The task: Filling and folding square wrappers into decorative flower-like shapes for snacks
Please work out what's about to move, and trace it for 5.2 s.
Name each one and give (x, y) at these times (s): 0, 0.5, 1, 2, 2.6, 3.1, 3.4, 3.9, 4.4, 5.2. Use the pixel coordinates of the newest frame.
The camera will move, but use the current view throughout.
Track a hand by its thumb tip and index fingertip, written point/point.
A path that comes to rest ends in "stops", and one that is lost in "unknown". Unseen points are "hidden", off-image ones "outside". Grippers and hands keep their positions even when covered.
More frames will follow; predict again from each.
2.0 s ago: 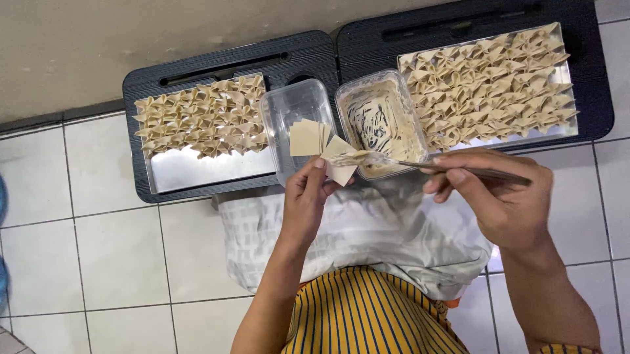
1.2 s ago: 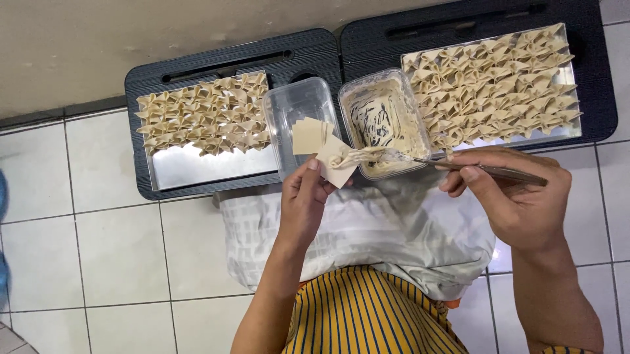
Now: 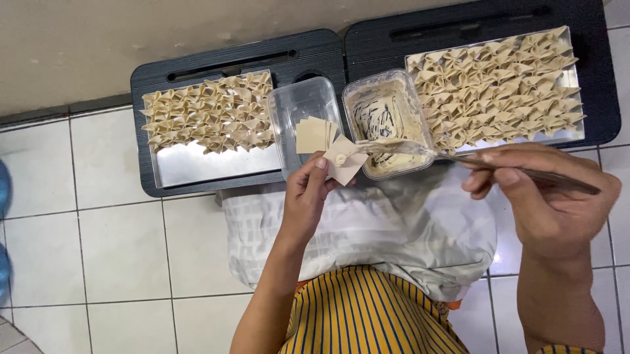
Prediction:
metal fork: (467, 160) (491, 149) (414, 160) stops
square dough wrapper: (344, 160) (335, 157) (331, 164) (334, 169) (338, 170) (339, 175) (341, 176) (345, 180) (359, 190) (356, 191)
left hand: (324, 160)/(348, 159) (314, 157)/(336, 159) (311, 158)/(332, 171) (314, 162)/(333, 165) (322, 165)/(341, 165) (324, 170)/(338, 190) (326, 173)/(347, 179) (351, 192)/(349, 168) (361, 196)/(362, 183) (361, 196)/(363, 187)
right hand: (494, 164)/(487, 158) (530, 156)/(523, 147) (442, 169)/(414, 165) (356, 182)/(347, 178) (349, 178)/(347, 179) (344, 177)/(351, 177) (345, 176)/(350, 176) (352, 178)/(357, 178) (371, 190)/(372, 193) (360, 189)/(365, 182)

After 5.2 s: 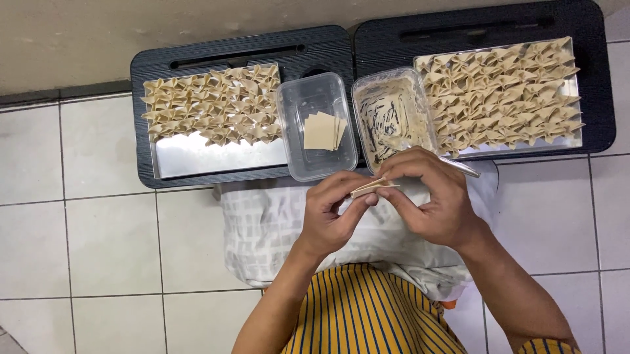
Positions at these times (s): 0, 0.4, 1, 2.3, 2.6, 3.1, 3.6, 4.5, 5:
square dough wrapper: (372, 188) (375, 188) (374, 193) (378, 203) (379, 203) (375, 192) (358, 184) (353, 180) (351, 178)
left hand: (376, 193)/(378, 183) (377, 194)/(380, 181) (368, 195)/(375, 181) (373, 204)/(376, 196) (377, 202)/(379, 198) (366, 199)/(365, 199) (355, 190)/(353, 185) (345, 186)/(346, 184) (345, 185)/(347, 182)
right hand: (377, 186)/(383, 178) (377, 184)/(381, 169) (381, 189)/(387, 168) (382, 196)/(383, 179) (383, 195)/(382, 186) (378, 189)/(380, 177) (365, 196)/(372, 168) (366, 199)/(370, 196) (365, 191)/(362, 194)

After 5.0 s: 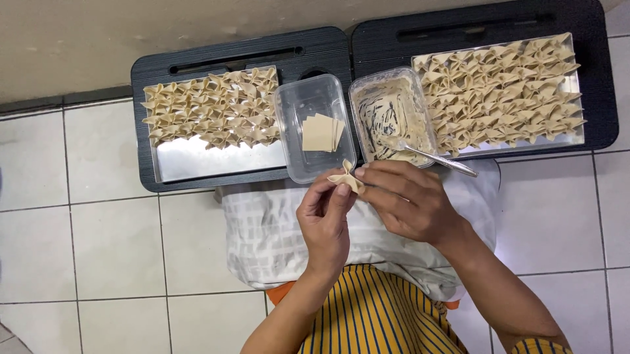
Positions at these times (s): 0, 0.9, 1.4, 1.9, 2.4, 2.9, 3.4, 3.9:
square dough wrapper: (348, 178) (349, 182) (352, 187) stops
left hand: (343, 185)/(345, 182) (344, 187)/(344, 184) (345, 191)/(343, 187) (342, 193)/(345, 189) (351, 196)/(349, 190) (339, 194)/(345, 186) (348, 193)/(348, 185) (347, 193)/(349, 185)
right hand: (362, 190)/(358, 194) (365, 191)/(352, 194) (361, 193)/(362, 189) (358, 194)/(371, 184) (355, 197)/(366, 196) (355, 196)/(362, 194) (359, 198)/(361, 206) (358, 196)/(362, 199)

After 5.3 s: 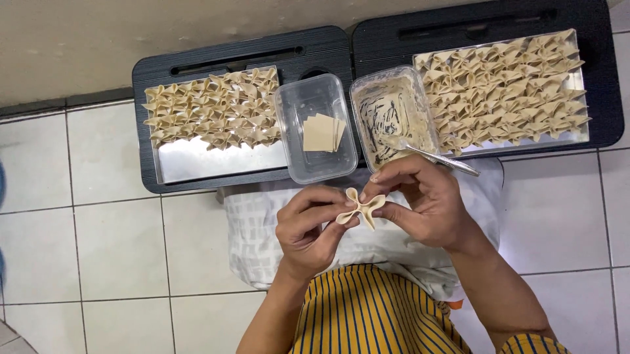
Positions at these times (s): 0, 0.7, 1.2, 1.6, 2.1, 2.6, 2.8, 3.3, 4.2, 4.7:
square dough wrapper: (360, 208) (358, 212) (357, 214) (358, 217) (360, 218) (353, 213) (353, 215) (334, 206) (214, 159) (185, 148)
left hand: (355, 213)/(355, 206) (356, 213)/(351, 210) (355, 212)/(349, 206) (357, 215)/(349, 210) (359, 218)/(352, 215) (349, 211)/(345, 207) (350, 214)/(347, 210) (321, 204)/(325, 197) (224, 212)/(232, 210) (201, 218)/(211, 217)
right hand: (368, 213)/(376, 180) (362, 218)/(368, 183) (363, 215)/(372, 186) (364, 213)/(371, 190) (369, 213)/(375, 187) (356, 214)/(362, 200) (353, 214)/(359, 201) (339, 186)/(325, 175) (216, 157)/(214, 153) (183, 148)/(187, 147)

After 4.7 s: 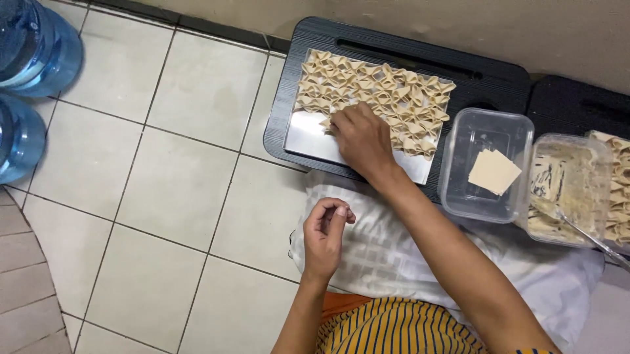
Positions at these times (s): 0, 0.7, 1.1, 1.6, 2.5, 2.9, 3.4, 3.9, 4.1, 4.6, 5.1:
metal fork: (581, 233) (581, 233) (581, 233) (581, 233) (581, 233) (577, 236) (572, 240) (580, 217) (575, 209) (566, 204) (571, 216)
square dough wrapper: (490, 173) (490, 173) (490, 173) (490, 173) (497, 178) (522, 210) (501, 213) (508, 215) (543, 245) (549, 255) (551, 256)
left hand: (342, 207)/(349, 209) (343, 205)/(349, 207) (347, 205)/(352, 208) (416, 210)/(418, 213) (493, 181)/(505, 173) (530, 210)/(529, 212) (512, 212)/(502, 215) (515, 216)/(511, 217) (557, 250)/(552, 250) (564, 257)/(560, 258) (564, 258)/(557, 261)
right hand: (331, 125)/(335, 125) (341, 132)/(348, 122) (345, 142)/(352, 121) (486, 195)/(501, 175) (521, 176)/(520, 175) (593, 231)/(602, 212) (608, 261)/(608, 238) (611, 232)/(614, 218) (611, 216)/(602, 207) (608, 199)/(586, 206) (612, 215)/(587, 215)

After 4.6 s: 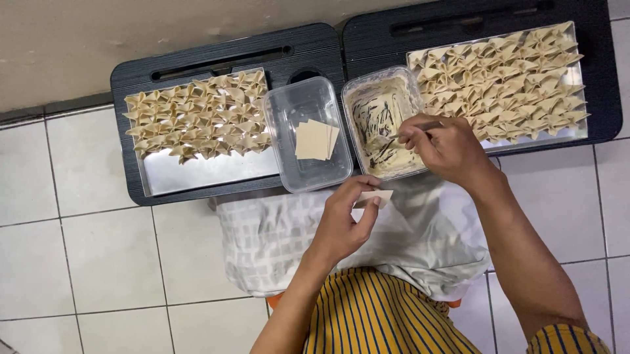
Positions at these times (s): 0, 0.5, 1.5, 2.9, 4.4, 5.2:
metal fork: (402, 136) (402, 147) (413, 141) (415, 166) (432, 144) (421, 138)
right hand: (409, 124)/(400, 136) (406, 140)/(395, 147) (419, 128)/(410, 143) (422, 162)/(406, 161) (440, 137)/(432, 141) (435, 121)/(423, 131)

